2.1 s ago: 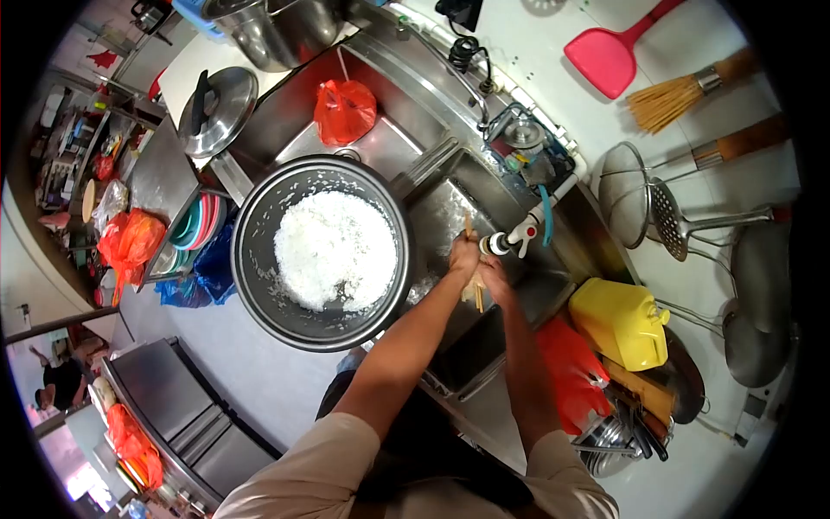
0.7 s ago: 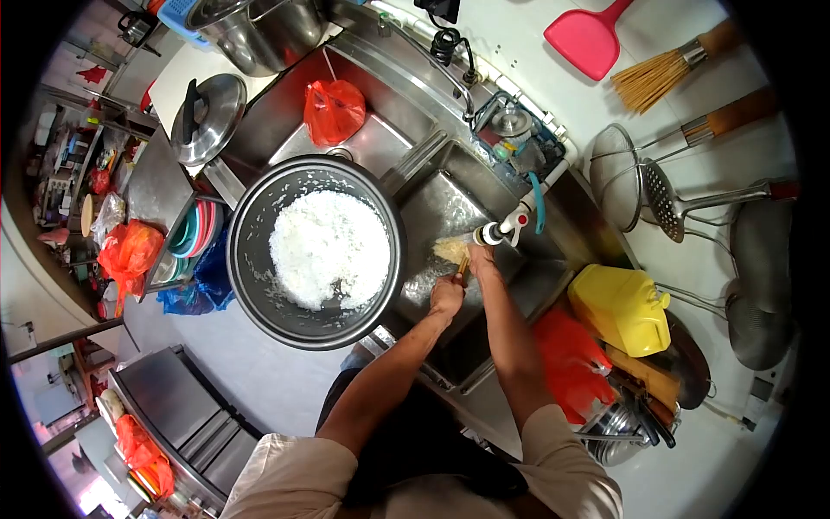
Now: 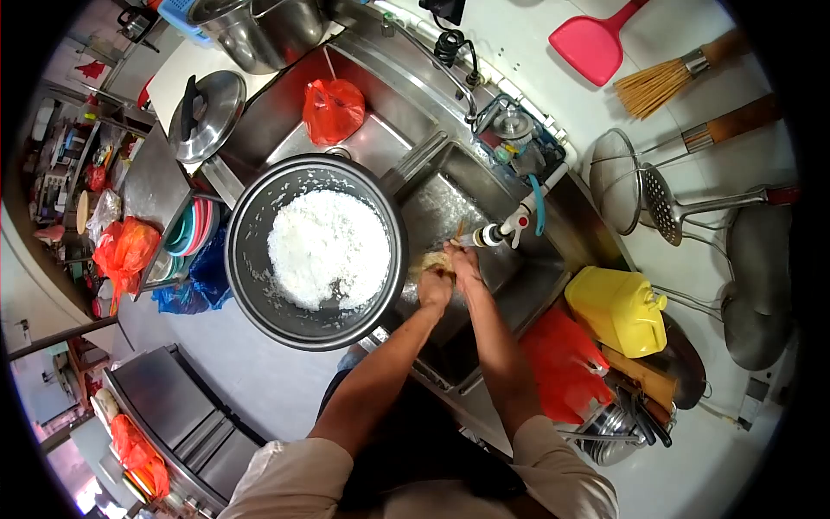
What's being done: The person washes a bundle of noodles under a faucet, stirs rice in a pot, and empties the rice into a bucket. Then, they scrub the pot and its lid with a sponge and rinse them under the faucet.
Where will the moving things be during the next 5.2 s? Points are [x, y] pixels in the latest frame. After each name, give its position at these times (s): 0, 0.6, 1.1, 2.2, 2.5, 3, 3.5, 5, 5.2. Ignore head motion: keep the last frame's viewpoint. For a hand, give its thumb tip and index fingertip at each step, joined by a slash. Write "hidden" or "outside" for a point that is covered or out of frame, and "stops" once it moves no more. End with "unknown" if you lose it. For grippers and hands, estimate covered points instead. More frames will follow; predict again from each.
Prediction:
wooden chopsticks: [450, 249] [454, 252] [440, 277] [367, 220] [407, 226] [444, 288] [448, 297] [453, 266] [445, 266]
yellowish mesh dishcloth: [434, 262] [438, 260] [448, 241] [452, 287] [459, 258] [468, 255] [457, 307] [447, 255] [433, 267]
left hand: [446, 272]/[444, 268] [449, 268]/[449, 271] [437, 315]/[435, 313] [361, 276]/[378, 263] [395, 284]/[404, 263] [422, 316]/[434, 319] [437, 313]/[445, 322] [444, 296]/[439, 285] [441, 285]/[437, 279]
right hand: [446, 237]/[446, 238] [450, 238]/[453, 237] [456, 228]/[458, 227] [445, 282]/[452, 273] [472, 240]/[468, 220] [467, 230]/[463, 238] [473, 267]/[459, 272] [461, 226]/[463, 231] [444, 240]/[446, 240]

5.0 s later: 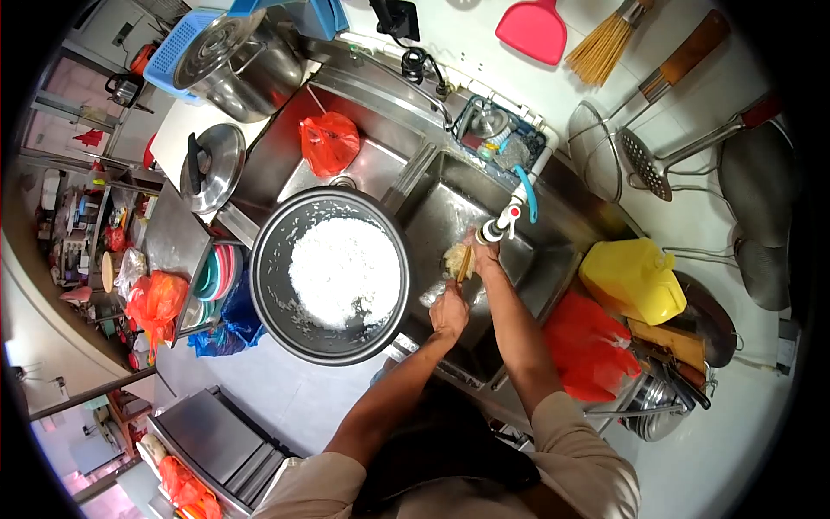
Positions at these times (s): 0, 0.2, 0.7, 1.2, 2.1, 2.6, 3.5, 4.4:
wooden chopsticks: [463, 267] [454, 269] [459, 252] [495, 279] [463, 253] [462, 305] [253, 233] [256, 314]
yellowish mesh dishcloth: [458, 258] [446, 272] [466, 259] [496, 267] [526, 284] [498, 131] [517, 138] [517, 138]
black rice cooker pot: [331, 275] [331, 275] [331, 275] [331, 275] [331, 275] [331, 275] [331, 275] [347, 285]
left hand: [459, 297]/[453, 288] [454, 287]/[450, 282] [454, 276]/[454, 282] [481, 233]/[484, 227] [464, 235]/[468, 236] [466, 287]/[470, 289] [266, 222]/[276, 213] [268, 311]/[271, 304]
right hand: [465, 229]/[468, 233] [451, 245]/[454, 244] [473, 233]/[459, 240] [489, 255]/[487, 255] [517, 270]/[526, 267] [490, 135]/[506, 112] [491, 253]/[485, 257] [439, 257]/[437, 248]

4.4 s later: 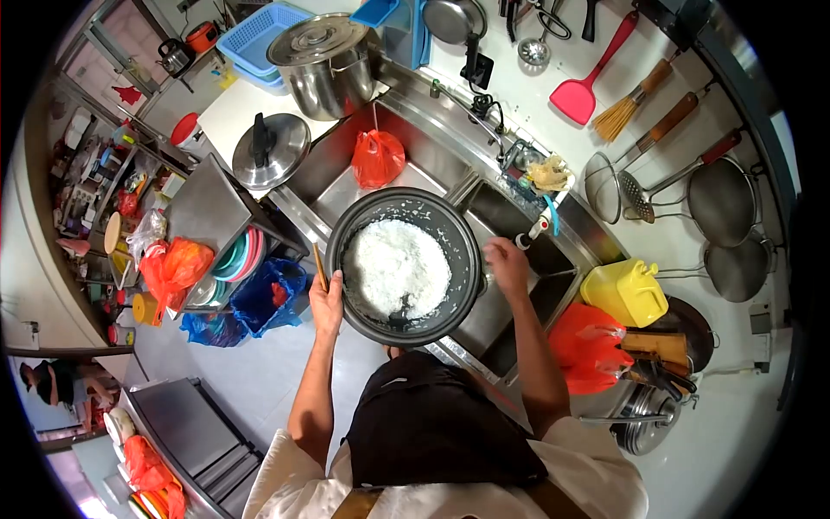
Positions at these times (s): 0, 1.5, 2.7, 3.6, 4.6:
wooden chopsticks: [322, 276] [285, 250] [302, 58] stops
black rice cooker pot: [405, 267] [401, 272] [402, 269] [474, 276] [426, 287]
cooked white rice: [397, 270] [403, 274] [399, 267] [461, 283] [420, 291]
left hand: [337, 274]/[336, 270] [295, 247]/[294, 237] [335, 148]/[336, 142] [438, 269]/[440, 262] [372, 291]/[372, 282]
right hand: [492, 248]/[489, 242] [496, 253]/[493, 249] [460, 295]/[480, 290] [540, 229]/[546, 230] [492, 258]/[488, 252]

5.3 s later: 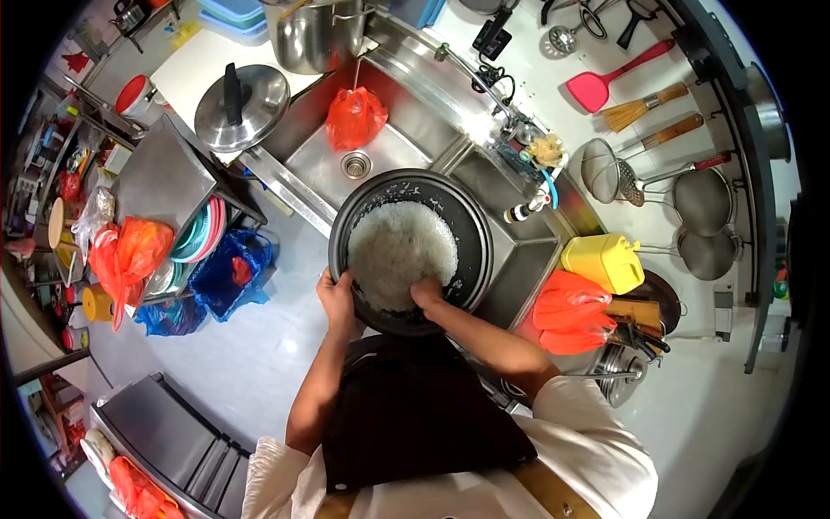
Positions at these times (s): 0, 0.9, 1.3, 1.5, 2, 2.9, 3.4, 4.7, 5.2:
left hand: [349, 272]/[349, 272] [343, 260]/[343, 262] [344, 260]/[345, 261] [345, 259]/[346, 260] [328, 249]/[344, 261] [332, 241]/[339, 269] [336, 248]/[341, 274] [351, 261]/[356, 284] [353, 265]/[360, 286]
right hand: [413, 289]/[421, 280] [369, 285]/[361, 295] [397, 313]/[404, 314] [351, 290]/[350, 300] [359, 229]/[359, 231] [398, 300]/[398, 299] [422, 211]/[424, 211] [368, 235]/[369, 235] [395, 207]/[396, 210]

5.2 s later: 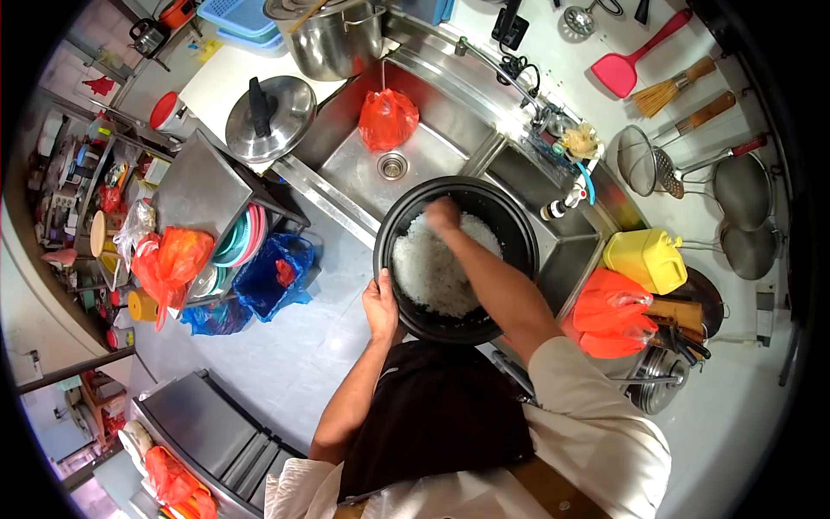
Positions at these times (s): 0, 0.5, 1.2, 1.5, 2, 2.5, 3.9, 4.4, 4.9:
black rice cooker pot: [456, 259] [449, 256] [448, 256] [449, 255] [446, 253] [443, 255] [278, 336] [178, 439] [144, 438]
cooked white rice: [440, 263] [436, 263] [454, 251] [455, 263] [436, 275] [426, 269] [299, 325] [180, 431] [155, 422]
left hand: [381, 269]/[390, 290] [375, 268]/[383, 290] [374, 263]/[382, 285] [378, 263]/[384, 281] [382, 268]/[385, 280] [380, 256]/[369, 258] [258, 402]/[244, 394] [194, 477]/[184, 473] [158, 470]/[152, 466]
right hand: [429, 208]/[430, 211] [429, 210]/[438, 204] [426, 246]/[424, 241] [436, 241]/[427, 234] [437, 268]/[439, 266] [463, 214]/[462, 210] [287, 391]/[282, 384] [242, 445]/[242, 438] [184, 435]/[186, 433]

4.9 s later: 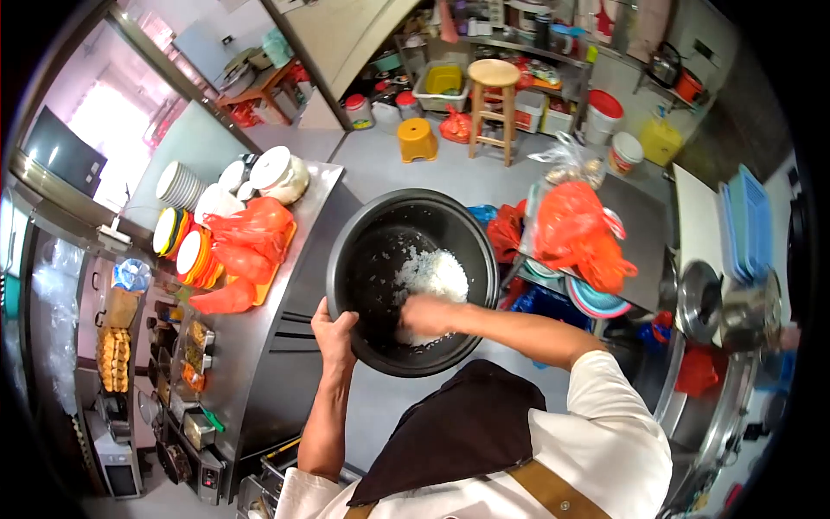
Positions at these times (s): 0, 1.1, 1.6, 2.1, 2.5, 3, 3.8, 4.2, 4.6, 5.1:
black rice cooker pot: [412, 282] [393, 78] [475, 51] [546, 49] [592, 52] [627, 62] [638, 76] [640, 82] [640, 118] [635, 134]
cooked white rice: [433, 288] [390, 87] [468, 58] [536, 54] [592, 55] [629, 67] [643, 83] [644, 84] [641, 118] [633, 132]
left hand: [354, 313]/[351, 294] [361, 84]/[366, 74] [444, 46]/[450, 40] [523, 38]/[530, 35] [572, 40]/[577, 37] [609, 47]/[613, 46] [629, 58]/[629, 55] [637, 70]/[634, 67] [643, 102]/[639, 101] [638, 119]/[638, 123]
right hand: [416, 326]/[416, 326] [414, 84]/[417, 84] [478, 70]/[480, 70] [561, 35]/[561, 33] [576, 54]/[570, 60] [603, 69]/[594, 71] [636, 97]/[632, 100] [648, 106]/[647, 111] [655, 143]/[653, 148] [652, 155]/[651, 159]

